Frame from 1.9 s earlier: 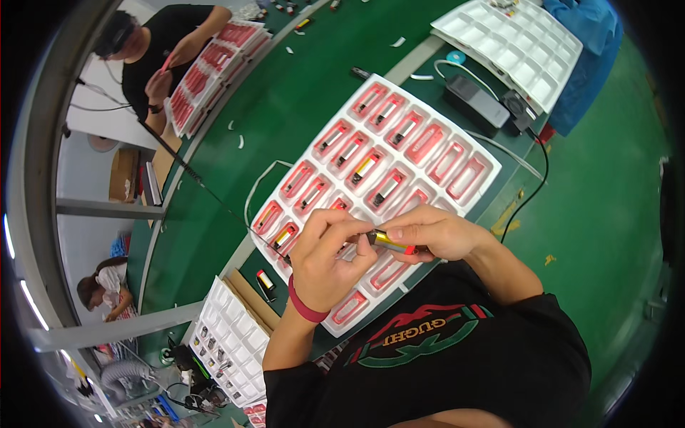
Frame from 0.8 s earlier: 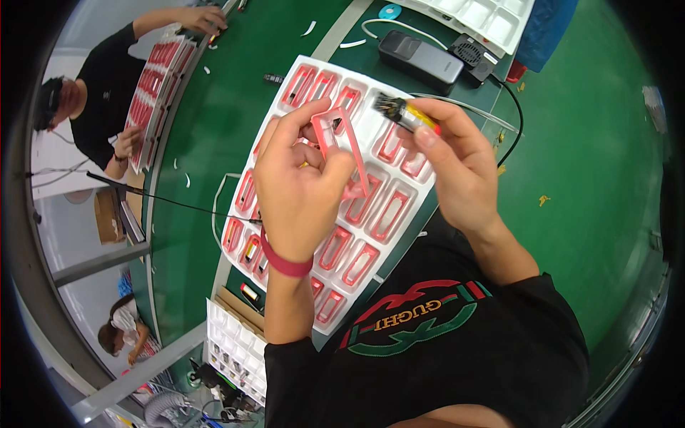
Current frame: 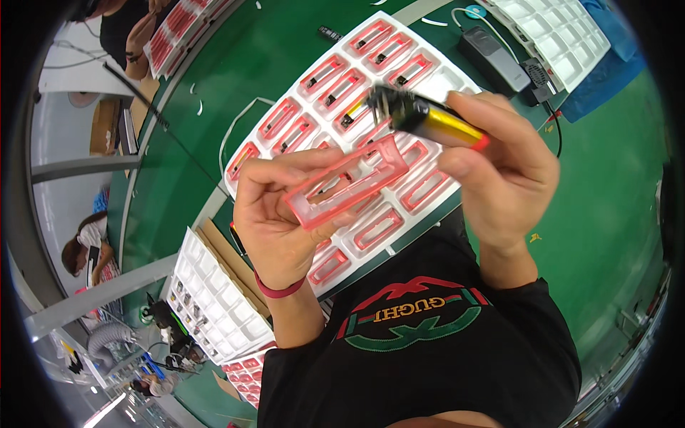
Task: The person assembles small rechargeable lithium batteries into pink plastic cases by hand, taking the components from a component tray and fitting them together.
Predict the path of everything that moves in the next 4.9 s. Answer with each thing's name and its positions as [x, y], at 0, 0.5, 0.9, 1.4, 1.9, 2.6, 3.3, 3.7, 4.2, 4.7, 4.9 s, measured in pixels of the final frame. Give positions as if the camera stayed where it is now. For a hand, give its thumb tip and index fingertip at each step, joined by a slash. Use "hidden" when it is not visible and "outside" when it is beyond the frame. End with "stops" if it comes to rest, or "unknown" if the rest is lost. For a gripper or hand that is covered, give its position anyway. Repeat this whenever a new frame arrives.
small lithium battery with red cap: [428, 118] [367, 187] [350, 184] [333, 182] [332, 198] [330, 225] [341, 223] [364, 238] [356, 243] [353, 232] [377, 193]
pink plastic case: [348, 182] [344, 186] [344, 186] [338, 182] [352, 187] [337, 237] [353, 234] [369, 249] [366, 257] [366, 245] [372, 243]
left hand: [358, 221]/[307, 162] [354, 211]/[321, 178] [357, 204]/[326, 177] [348, 198]/[314, 180] [331, 195]/[316, 162] [327, 217]/[301, 198] [328, 226]/[306, 210] [359, 256]/[315, 228] [348, 241]/[329, 222] [344, 246]/[335, 229] [355, 249]/[351, 226]
right hand: [442, 165]/[450, 99] [395, 187]/[386, 145] [371, 181]/[370, 150] [351, 177]/[366, 144] [377, 186]/[372, 162] [371, 228]/[370, 208] [392, 204]/[377, 180] [387, 208]/[391, 190] [381, 243]/[390, 215] [388, 237]/[392, 215] [388, 246]/[387, 222]

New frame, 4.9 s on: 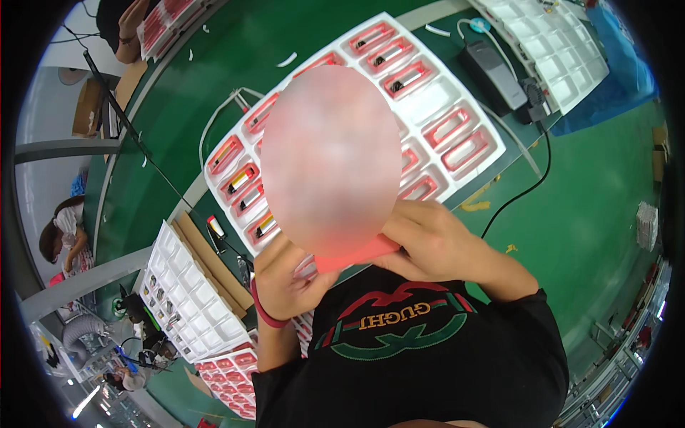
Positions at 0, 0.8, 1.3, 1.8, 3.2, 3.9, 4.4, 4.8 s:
small lithium battery with red cap: [364, 203] [426, 105] [418, 105] stops
pink plastic case: [356, 253] [429, 106] [419, 104] stops
small lithium battery with red cap: [241, 102] [226, 123] [220, 132] [279, 251] [354, 311] [375, 292] [368, 266] [323, 292]
pink plastic case: hidden [290, 250] [290, 250] [290, 250] [290, 250] [292, 247] [281, 239] [324, 254]
left hand: [337, 258]/[335, 234] [229, 128]/[225, 135] [222, 147]/[221, 141] [311, 252]/[282, 224] [350, 292]/[342, 286] [312, 268]/[296, 252] [284, 261]/[266, 242] [319, 281]/[291, 261]
right hand: [372, 257]/[374, 233] [434, 101]/[430, 93] [410, 120]/[407, 97] [332, 230]/[317, 210] [396, 280]/[395, 268] [402, 270]/[393, 260] [409, 252]/[399, 238] [359, 273]/[351, 238]

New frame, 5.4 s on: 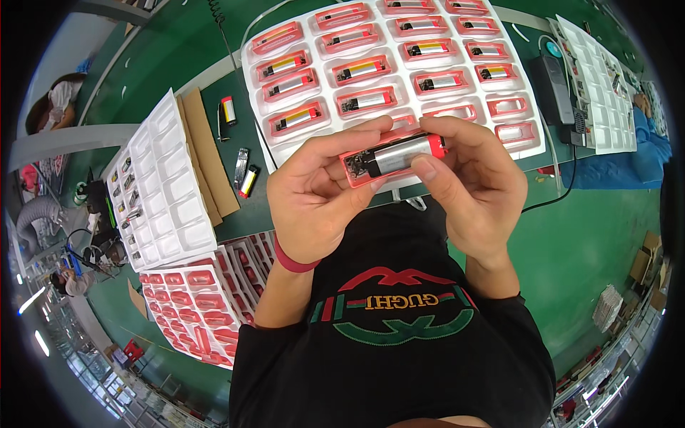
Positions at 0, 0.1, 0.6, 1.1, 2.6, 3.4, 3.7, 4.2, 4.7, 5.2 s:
small lithium battery with red cap: [396, 155] [395, 155] [390, 148] hidden [385, 179] [374, 196] [371, 202] [311, 158] [303, 151] [303, 151]
pink plastic case: [391, 158] [389, 159] [393, 152] [396, 156] [396, 199] [384, 183] [371, 191] [311, 157] [302, 151] [302, 151]
small lithium battery with red cap: outside outside outside outside outside outside outside outside outside [380, 131]
left hand: [378, 186]/[369, 134] [376, 185]/[370, 135] [376, 181]/[366, 134] [379, 171]/[376, 136] [358, 186]/[352, 166] [373, 197]/[371, 177] [357, 198]/[355, 189] [299, 163]/[299, 152] [285, 146]/[284, 136] [345, 139]/[340, 102]
right hand: [413, 167]/[424, 126] [413, 167]/[425, 126] [403, 158]/[427, 121] [407, 172]/[413, 145] [439, 199]/[435, 168] [393, 198]/[395, 182] [380, 201]/[376, 191] outside outside [404, 112]/[388, 149]

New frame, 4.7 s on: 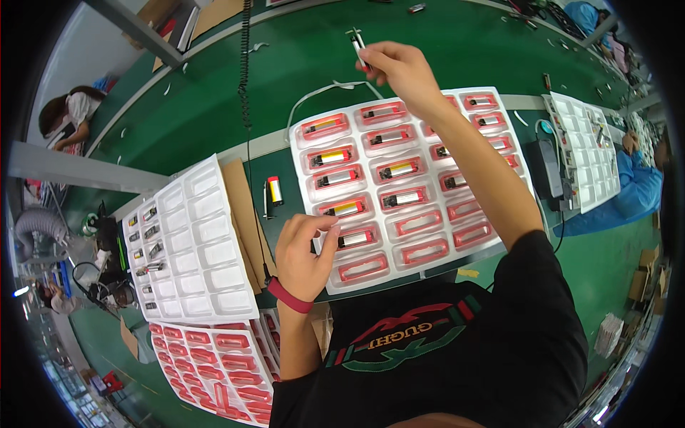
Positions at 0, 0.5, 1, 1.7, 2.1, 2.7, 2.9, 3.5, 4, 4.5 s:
small lithium battery with red cap: [360, 49] [425, 229] [437, 244] [450, 268] [476, 258] [488, 247] [472, 239] [443, 239] [430, 234] [426, 244]
pink plastic case: [417, 223] [417, 223] [417, 223] [417, 223] [421, 219] [441, 227] [453, 241] [447, 246] [440, 238] [438, 242]
left hand: [334, 231]/[334, 222] [406, 238]/[410, 214] [411, 269]/[410, 250] [428, 278]/[429, 269] [411, 230]/[417, 211] [424, 250]/[430, 222] [439, 267]/[435, 232] [438, 264]/[435, 236] [430, 263]/[430, 224] [436, 251]/[433, 220]
right hand: [365, 57]/[363, 62] [449, 220]/[436, 246] [458, 268]/[444, 243] [461, 280]/[454, 258] [484, 269]/[481, 251] [505, 259]/[511, 234] [497, 252]/[506, 231] [469, 251]/[478, 227] [459, 245]/[468, 224] [459, 258]/[468, 242]

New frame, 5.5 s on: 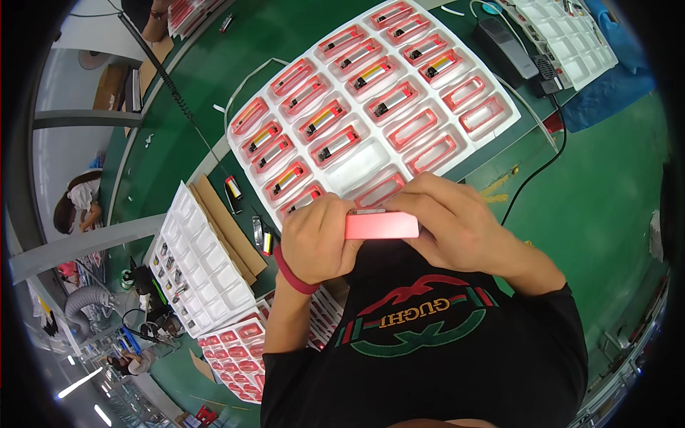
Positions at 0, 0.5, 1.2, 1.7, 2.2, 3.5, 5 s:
small lithium battery with red cap: [367, 211] [363, 189] [358, 165] stops
pink plastic case: [381, 225] [357, 193] [358, 165] stops
small lithium battery with red cap: outside outside outside outside [452, 127] [410, 200] [377, 182]
pink plastic case: [413, 127] [413, 127] [413, 127] [413, 127] hidden [363, 234] [365, 178]
left hand: [361, 222]/[349, 206] [357, 204]/[342, 193] [306, 215]/[304, 208] [334, 190]/[332, 183] [410, 130]/[411, 107] [368, 224]/[376, 203] [360, 219]/[335, 193]
right hand: [400, 225]/[393, 202] [379, 192]/[366, 175] [360, 81]/[353, 65] outside [479, 131]/[464, 103] [425, 193]/[401, 186] [384, 197]/[380, 173]

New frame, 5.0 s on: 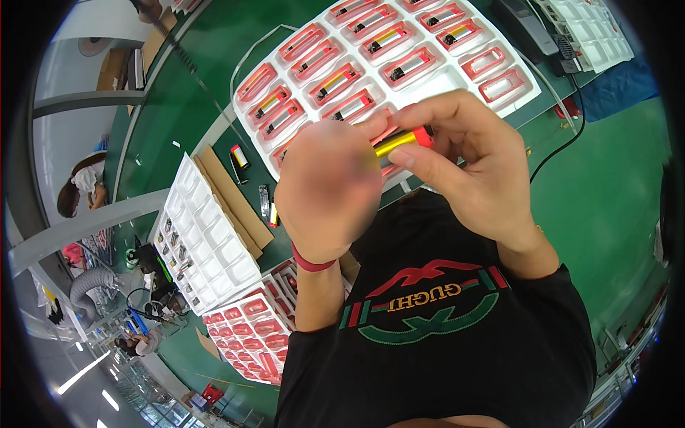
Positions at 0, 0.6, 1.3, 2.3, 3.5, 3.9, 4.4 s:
small lithium battery with red cap: [398, 142] [379, 148] [386, 167] hidden [422, 94] [422, 94] hidden
pink plastic case: [387, 135] [374, 147] [388, 192] [392, 155] [422, 94] [422, 94] hidden
left hand: [380, 182]/[353, 151] [365, 188]/[334, 145] [366, 165]/[342, 136] [378, 159]/[368, 143] [304, 184]/[296, 179] [303, 197]/[294, 197] [303, 185]/[294, 187]
right hand: [407, 158]/[403, 131] [382, 151]/[400, 116] [441, 196]/[442, 157] [417, 161]/[412, 133] [345, 16]/[341, 8] outside outside

